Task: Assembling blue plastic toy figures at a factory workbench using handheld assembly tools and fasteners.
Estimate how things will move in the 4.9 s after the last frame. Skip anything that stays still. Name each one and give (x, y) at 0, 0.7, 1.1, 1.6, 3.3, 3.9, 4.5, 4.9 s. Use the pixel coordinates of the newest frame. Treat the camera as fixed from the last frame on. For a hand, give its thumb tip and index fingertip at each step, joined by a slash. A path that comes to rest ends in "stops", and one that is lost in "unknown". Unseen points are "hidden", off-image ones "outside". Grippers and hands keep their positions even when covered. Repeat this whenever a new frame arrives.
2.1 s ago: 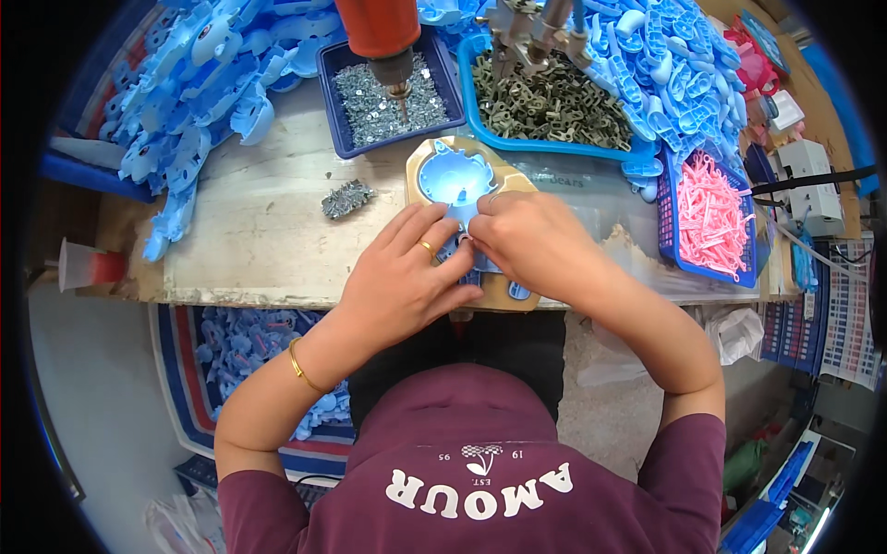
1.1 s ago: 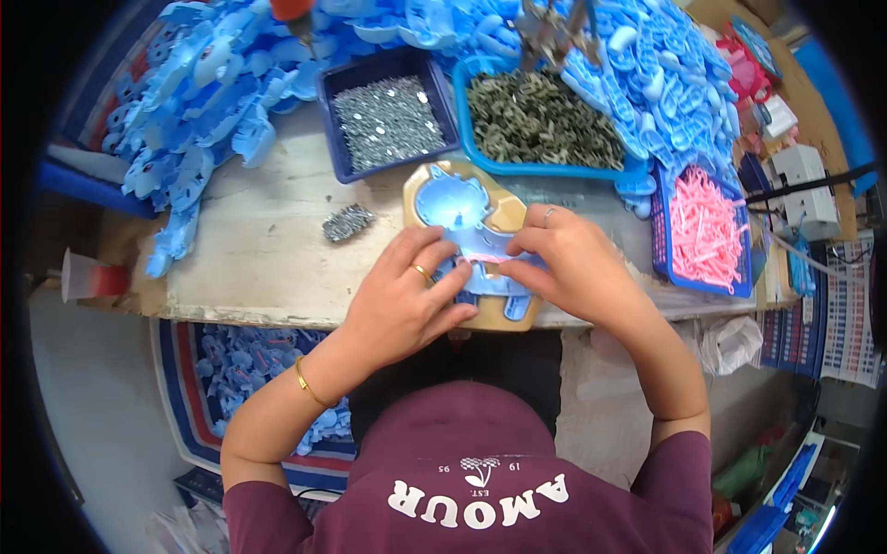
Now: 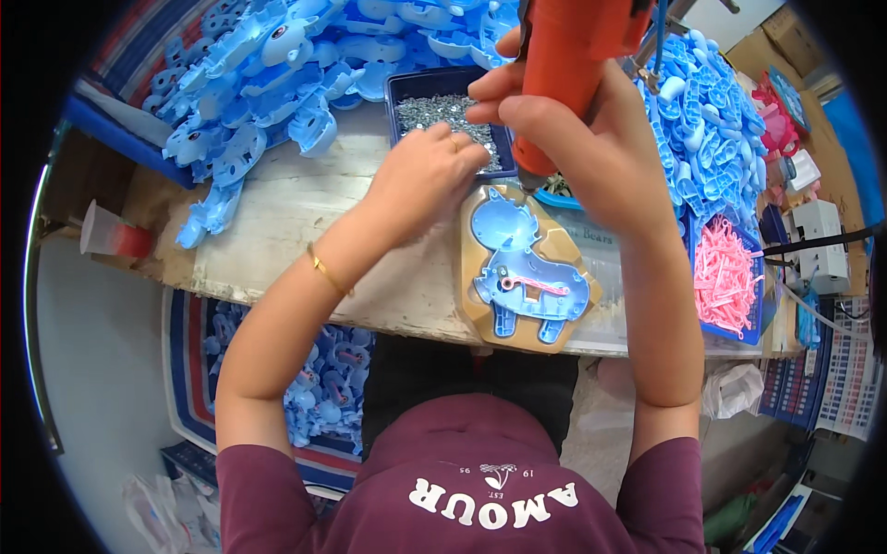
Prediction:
blue toy body shell: (520, 269) (551, 292) (552, 273) (545, 272) (536, 278) (544, 303) hidden hidden
pink plastic lever: (534, 285) (534, 285) (534, 285) (534, 285) (534, 285) (531, 315) hidden hidden
orange electric screwdriver: (571, 55) (641, 123) (685, 166) (668, 177) hidden (459, 35) stops
black and steel pneumatic screwdriver: (626, 92) (626, 92) (626, 92) hidden (625, 188) (707, 88) (597, 30) (597, 30)
left hand: (470, 176)/(477, 166) (533, 286)/(529, 269) (539, 316)/(549, 281) (531, 315)/(541, 287) (501, 321)/(515, 300) (471, 340)/(486, 326) (367, 364)/(379, 305) (539, 328)/(578, 299)
right hand: (502, 102)/(503, 40) (559, 195)/(537, 131) (589, 233)/(584, 182) (582, 231)/(584, 192) (651, 100)/(637, 11) unknown

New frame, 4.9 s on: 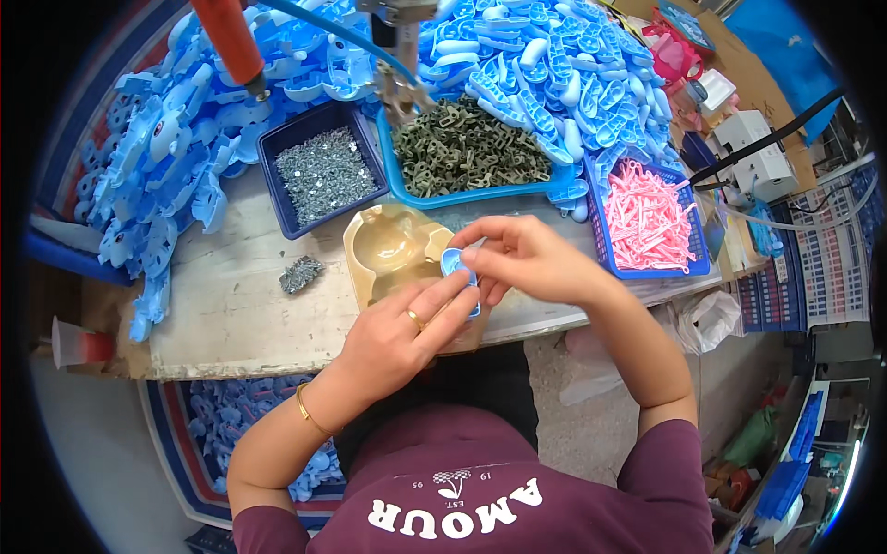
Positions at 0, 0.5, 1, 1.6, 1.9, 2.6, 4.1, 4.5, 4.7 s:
blue toy leg piece: (459, 274) (432, 307) (406, 305) (413, 328) stops
blue toy leg piece: hidden hidden (472, 298) (467, 309) (466, 311) (463, 328) stops
blue toy body shell: hidden hidden hidden hidden (131, 150) (424, 268) (432, 276) stops
left hand: (450, 329)/(473, 291) (424, 348)/(442, 330) (420, 348)/(421, 321) (138, 215)/(121, 195) (103, 186)/(97, 179) (389, 334)/(389, 306) (449, 321)/(447, 265) stops
right hand: (469, 250)/(457, 241) (547, 113)/(568, 106) (482, 295)/(463, 265) (461, 283)/(444, 262) (461, 288)/(447, 270) (470, 316)/(442, 246) (477, 314)/(465, 262) (479, 287)/(467, 248) (471, 157)/(477, 142)

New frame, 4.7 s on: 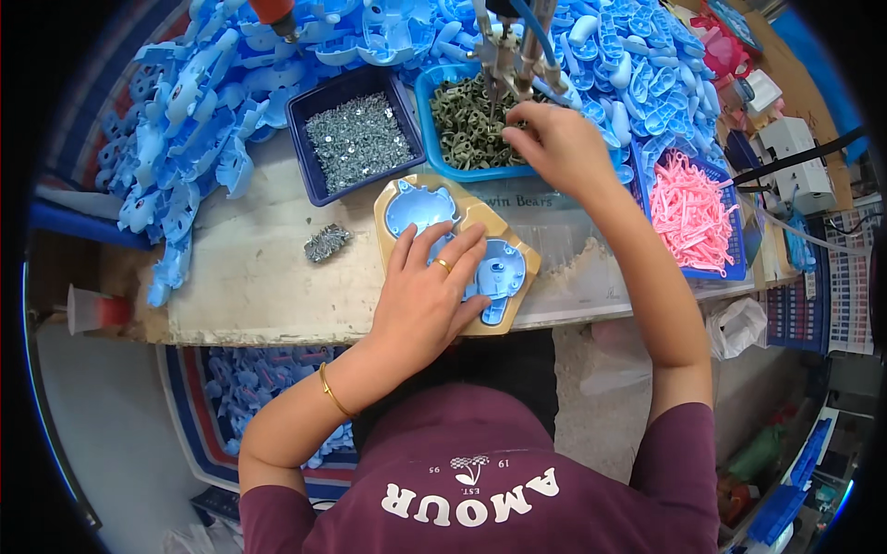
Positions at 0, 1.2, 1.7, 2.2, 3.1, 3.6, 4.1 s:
blue toy body shell: (464, 252) (452, 253) (452, 253) (452, 253) (452, 253) (452, 253) (439, 250)
small olive metal clip: hidden (479, 196) (454, 233) (459, 234) (465, 255) (435, 260) (438, 260)
pink plastic lever: hidden hidden hidden (643, 162) (473, 267) (438, 274) (441, 274)
left hand: (478, 301)/(481, 247) (489, 243)/(479, 193) (460, 238)/(466, 230) (447, 221)/(449, 227) (456, 243)/(461, 253) (394, 250)/(397, 237) (409, 263)/(413, 252)
right hand: (510, 131)/(517, 117) (497, 200)/(494, 189) (677, 184)/(677, 176) (651, 176)/(651, 163) (488, 274)/(480, 258) (452, 276)/(458, 270) (453, 273)/(460, 265)

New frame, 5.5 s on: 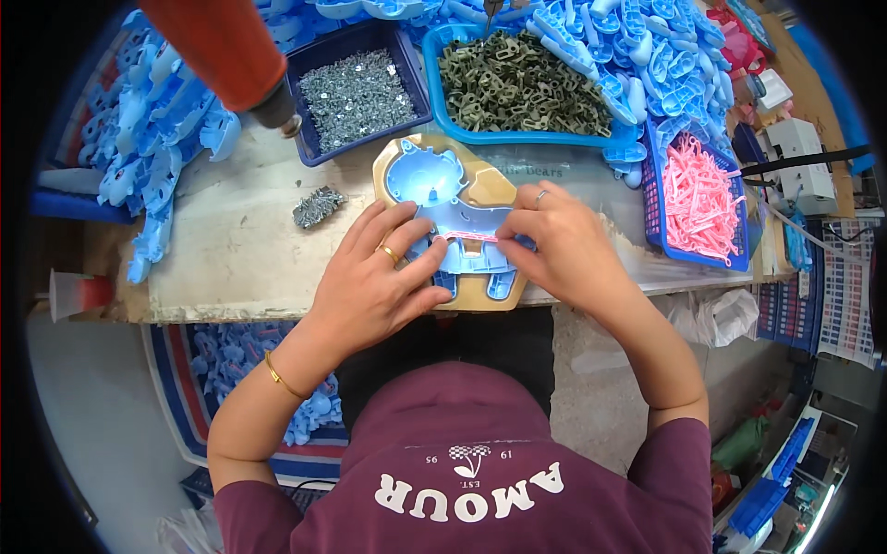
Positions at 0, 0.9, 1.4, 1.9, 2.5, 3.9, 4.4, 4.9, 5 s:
orange electric screwdriver: (222, 48) outside outside outside (529, 7) (607, 90) (380, 2) hidden hidden
black and steel pneumatic screwdriver: outside outside outside outside outside outside outside outside (596, 35)
blue toy body shell: (457, 216) (438, 227) (438, 227) (438, 227) (438, 227) (466, 223) (455, 224) (449, 225) (448, 225)
left hand: (440, 296)/(439, 248) (386, 116)/(379, 103) (376, 126)/(363, 121) (363, 118)/(365, 113) (455, 218)/(452, 206) (484, 270)/(484, 242) (434, 269)/(441, 245) (435, 294)/(446, 264) (439, 295)/(450, 263)
right hand: (508, 243)/(513, 236) (281, 32)/outside (359, 38)/outside (369, 43)/outside (371, 65)/(372, 54) (511, 139)/(517, 116) unknown

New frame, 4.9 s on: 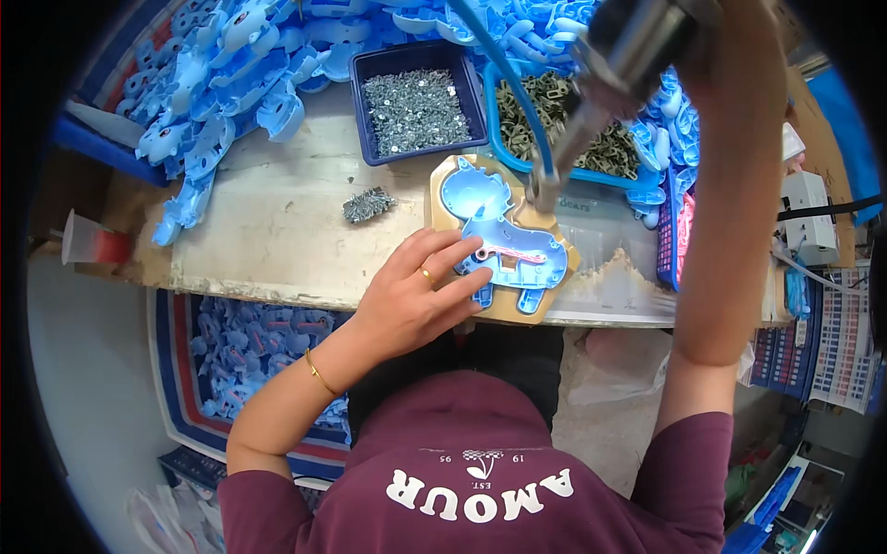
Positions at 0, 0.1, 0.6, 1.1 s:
black and steel pneumatic screwdriver: (631, 48) (638, 92) (599, 139) (649, 33)
blue toy body shell: (499, 238) (497, 238) (504, 246) (525, 243)

